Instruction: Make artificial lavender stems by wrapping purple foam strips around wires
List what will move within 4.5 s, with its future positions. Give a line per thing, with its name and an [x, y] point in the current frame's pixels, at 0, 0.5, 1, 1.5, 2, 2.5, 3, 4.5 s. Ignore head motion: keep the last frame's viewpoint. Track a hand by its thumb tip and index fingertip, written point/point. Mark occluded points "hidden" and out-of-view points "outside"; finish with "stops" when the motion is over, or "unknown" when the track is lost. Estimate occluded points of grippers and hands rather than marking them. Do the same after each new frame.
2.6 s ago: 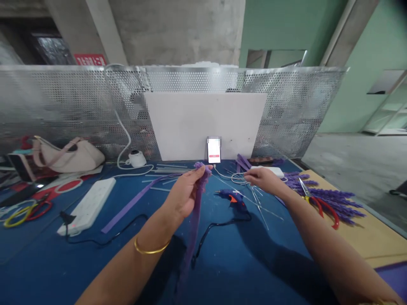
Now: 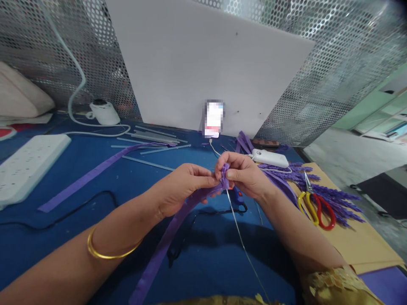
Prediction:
right hand: [223, 175]/[219, 170] [216, 174]/[217, 171] [214, 171]/[218, 169] [212, 171]/[215, 169] [212, 171]/[215, 167] [221, 168]/[216, 165] stops

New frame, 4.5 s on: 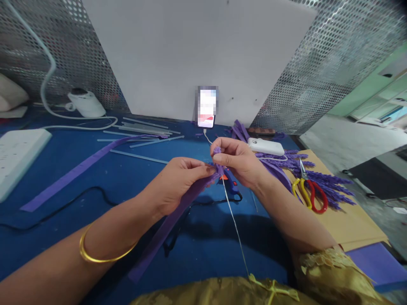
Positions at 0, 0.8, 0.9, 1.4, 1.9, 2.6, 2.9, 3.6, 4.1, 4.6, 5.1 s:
purple foam strip wound on a wire stem: [218, 172] [213, 175] [214, 174] [215, 166] [213, 166] [217, 168] [215, 170] [214, 168] [214, 167] [202, 157] [190, 153]
left hand: [223, 170]/[217, 179] [219, 173]/[216, 179] [219, 172]/[215, 179] [224, 168]/[221, 173] [223, 167]/[218, 169] [221, 171]/[217, 175] [219, 171]/[215, 175] [221, 172]/[216, 170] [218, 173]/[216, 175] [211, 161]/[203, 164] [205, 146]/[201, 146]
right hand: [211, 158]/[215, 157] [199, 161]/[211, 159] [201, 159]/[210, 158] [214, 156]/[207, 151] [214, 158]/[205, 151] [217, 157]/[206, 152] [211, 161]/[207, 156] [207, 159]/[210, 155] [204, 159]/[210, 155] [209, 150]/[206, 143] [206, 159]/[204, 165]

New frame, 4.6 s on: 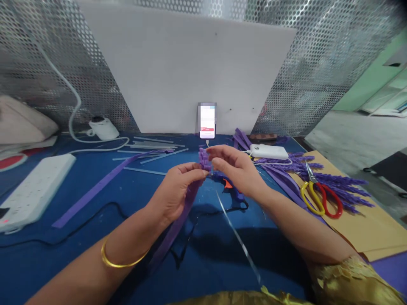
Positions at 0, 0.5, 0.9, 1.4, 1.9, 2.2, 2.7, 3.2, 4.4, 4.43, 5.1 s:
purple foam strip wound on a wire stem: [204, 169] [193, 166] [191, 170] [193, 170] [194, 170] [200, 160] [197, 164] [200, 157] [193, 169] [193, 169] [184, 169]
left hand: [213, 172]/[206, 176] [205, 160]/[203, 159] [208, 163]/[201, 161] [205, 159]/[202, 158] [206, 158]/[204, 155] [197, 153]/[195, 150] [195, 159]/[196, 166] [201, 162]/[201, 171] [206, 160]/[200, 162] [206, 160]/[200, 162] [200, 153]/[197, 156]
right hand: [210, 162]/[208, 156] [208, 171]/[207, 176] [206, 174]/[204, 180] [206, 172]/[204, 178] [209, 169]/[202, 166] [213, 164]/[207, 160] [210, 169]/[203, 165] [211, 167]/[203, 165] [210, 173]/[200, 171] [210, 173]/[200, 171] [215, 167]/[217, 175]

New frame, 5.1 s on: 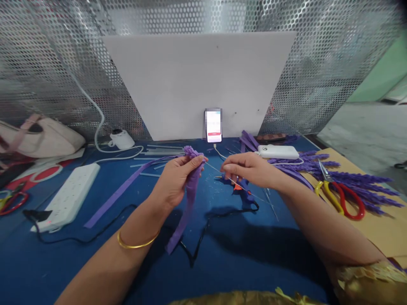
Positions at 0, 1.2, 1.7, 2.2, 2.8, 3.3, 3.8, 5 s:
purple foam strip wound on a wire stem: [194, 172] [176, 164] [181, 163] [183, 164] [187, 163] [188, 163] [188, 163] [184, 163]
blue hot glue gun: [237, 184] [223, 175] [249, 134] [260, 141] [230, 164] [228, 166] [228, 168] [225, 175]
left hand: [208, 157]/[205, 159] [177, 142]/[178, 143] [182, 144]/[184, 146] [185, 142]/[185, 144] [192, 145]/[192, 145] [192, 145]/[192, 143] stops
right hand: [223, 169]/[225, 177] [224, 183]/[236, 182] [245, 135]/[239, 139] [248, 150]/[243, 151] [222, 175]/[230, 174] [222, 176]/[230, 174] [220, 179]/[231, 177] [218, 186]/[231, 185]

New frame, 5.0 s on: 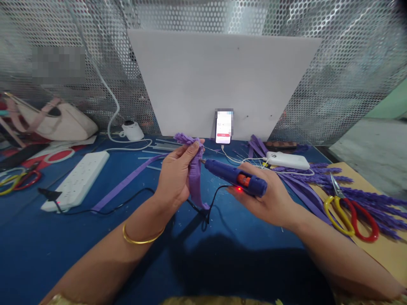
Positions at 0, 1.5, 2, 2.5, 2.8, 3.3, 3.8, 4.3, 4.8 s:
purple foam strip wound on a wire stem: [195, 160] [109, 133] [161, 209] [212, 228] [223, 238] [230, 249] [231, 248] [235, 250] [236, 252]
blue hot glue gun: [237, 176] [240, 175] [238, 182] [241, 187] stops
left hand: [203, 141]/[201, 140] [98, 96]/[109, 102] [160, 171]/[164, 175] [224, 208]/[224, 206] [236, 234]/[235, 228] [242, 245]/[238, 244] [240, 247]/[236, 248] [238, 248]/[237, 254] [239, 253]/[236, 254]
right hand: [228, 187]/[242, 187] [232, 189]/[238, 188] [240, 177]/[237, 185] [253, 192]/[248, 188] [235, 218]/[225, 211] [232, 235]/[227, 227] [233, 238]/[227, 228] [234, 240]/[228, 230] [235, 247]/[234, 240]

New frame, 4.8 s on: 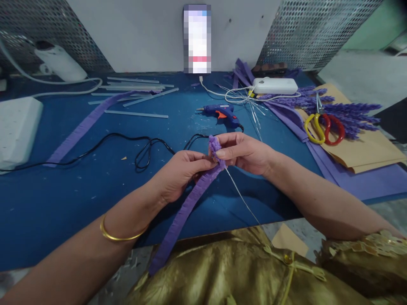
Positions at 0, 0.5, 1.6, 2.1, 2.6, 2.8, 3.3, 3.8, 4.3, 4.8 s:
left hand: [220, 165]/[218, 168] [221, 160]/[217, 165] [222, 162]/[220, 160] [224, 162]/[220, 161] [223, 158]/[217, 156] [223, 160]/[218, 161] [221, 164]/[218, 166] [221, 165]/[215, 169] [222, 165]/[218, 165] [223, 163]/[219, 165]
right hand: [215, 157]/[214, 155] [210, 154]/[219, 152] [211, 151]/[206, 146] [210, 152]/[207, 147] [215, 151]/[204, 143] [214, 155]/[206, 145] [216, 153]/[211, 147] [210, 162]/[216, 153] [206, 158]/[217, 154] [209, 149]/[208, 148]

